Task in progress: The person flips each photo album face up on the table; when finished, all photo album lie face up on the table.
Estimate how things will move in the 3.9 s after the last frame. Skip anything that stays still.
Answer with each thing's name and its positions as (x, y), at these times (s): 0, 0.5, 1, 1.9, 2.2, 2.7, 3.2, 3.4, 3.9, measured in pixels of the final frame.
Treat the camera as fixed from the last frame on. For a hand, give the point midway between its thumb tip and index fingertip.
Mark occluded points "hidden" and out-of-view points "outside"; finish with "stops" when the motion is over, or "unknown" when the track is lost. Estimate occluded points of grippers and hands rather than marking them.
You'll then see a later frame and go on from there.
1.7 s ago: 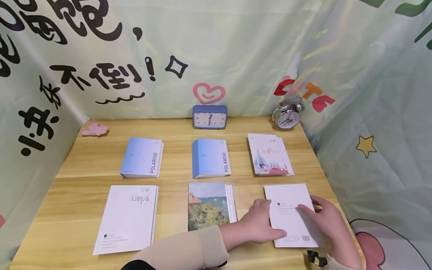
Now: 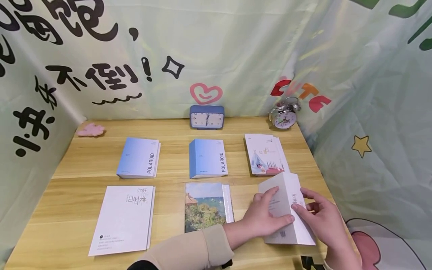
left hand: (290, 202) (289, 196) (293, 203) (287, 203) (285, 201) (276, 208) (279, 212) stops
right hand: (301, 197) (303, 199) (298, 200) (293, 202) (295, 203) (294, 204) (290, 206) stops

